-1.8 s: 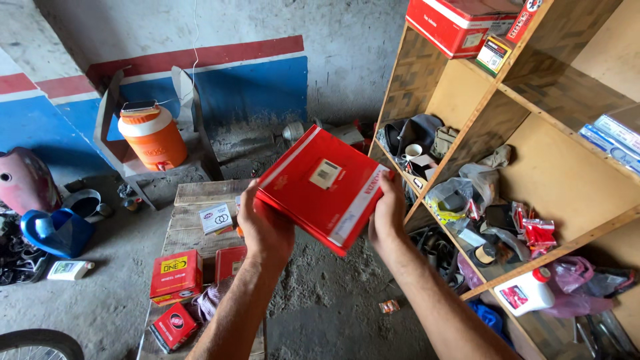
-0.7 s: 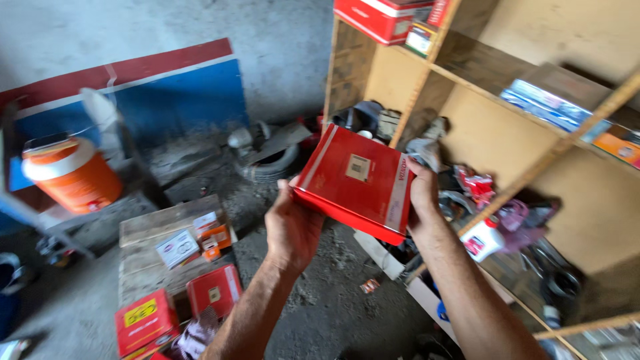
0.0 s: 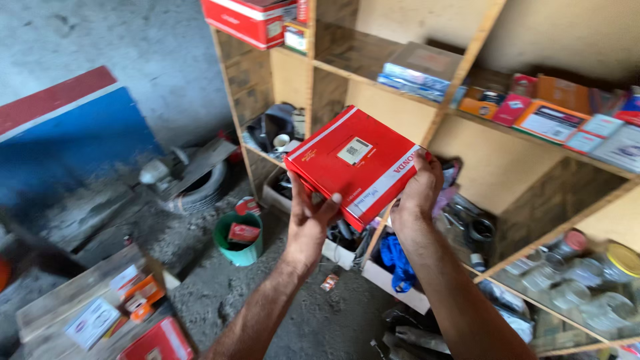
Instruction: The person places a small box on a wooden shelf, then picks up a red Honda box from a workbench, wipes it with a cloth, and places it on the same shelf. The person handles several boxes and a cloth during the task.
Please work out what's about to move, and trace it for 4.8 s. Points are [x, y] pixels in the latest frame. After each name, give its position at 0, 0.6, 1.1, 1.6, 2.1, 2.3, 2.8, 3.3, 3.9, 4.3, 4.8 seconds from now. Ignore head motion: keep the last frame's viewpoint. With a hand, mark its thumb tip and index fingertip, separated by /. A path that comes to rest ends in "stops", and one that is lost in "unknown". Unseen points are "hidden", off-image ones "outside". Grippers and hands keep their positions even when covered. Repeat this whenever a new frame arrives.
flat red Honda box: [355, 165] [449, 152] [443, 150] [404, 129] [386, 101] [389, 96] [410, 79] [427, 68] [429, 71] [427, 69] [429, 63]
left hand: [334, 198]/[289, 170] [443, 184]/[407, 135] [426, 175]/[394, 141] [395, 174]/[356, 116] [365, 134]/[353, 84] [367, 128]/[358, 77] [386, 105]/[386, 60] [404, 80]/[411, 47] [401, 89]/[409, 61] [397, 92]/[406, 57] [397, 86]/[405, 56]
right hand: [422, 151]/[417, 151] [511, 158]/[513, 161] [501, 156]/[504, 161] [459, 140]/[465, 144] [433, 121]/[436, 126] [433, 117]/[438, 123] [448, 104]/[455, 109] [460, 94]/[465, 102] [448, 102]/[461, 105] [447, 97]/[458, 103] [445, 98]/[460, 84]

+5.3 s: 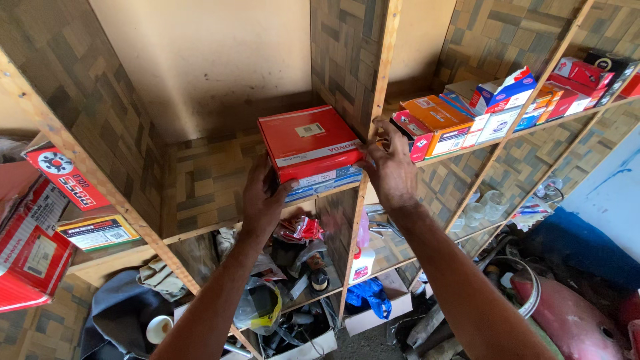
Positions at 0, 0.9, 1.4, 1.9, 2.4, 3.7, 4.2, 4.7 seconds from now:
left hand: [297, 182]/[279, 150] [290, 182]/[273, 157] [290, 182]/[274, 155] [290, 182]/[276, 154] [290, 182]/[279, 155] [283, 178]/[278, 161] [279, 175]/[272, 155] [289, 173]/[295, 163]
right hand: [358, 167]/[362, 150] [359, 160]/[362, 149] [355, 166]/[362, 146] [345, 164]/[344, 144] [352, 166]/[346, 145] [335, 169]/[336, 142] [336, 165]/[336, 144] [336, 166]/[332, 147]

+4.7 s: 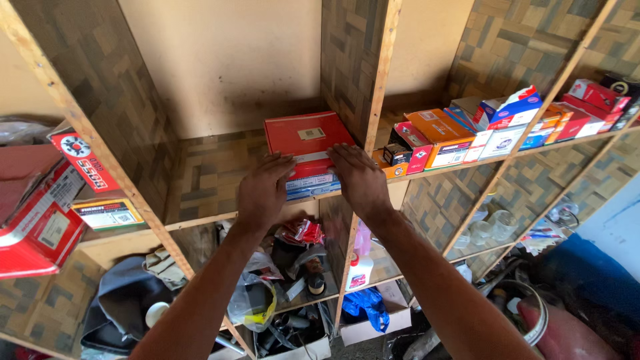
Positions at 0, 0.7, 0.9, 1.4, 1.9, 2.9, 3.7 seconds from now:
left hand: [287, 171]/[294, 162] [284, 179]/[287, 164] [274, 186]/[283, 165] [290, 217]/[276, 168] [275, 222]/[263, 186] [197, 309]/[158, 272] [159, 356]/[84, 335]
right hand: [332, 169]/[331, 150] [346, 172]/[331, 151] [342, 174]/[330, 154] [346, 176]/[327, 155] [336, 190]/[328, 156] [248, 253]/[249, 202] [205, 290]/[186, 226]

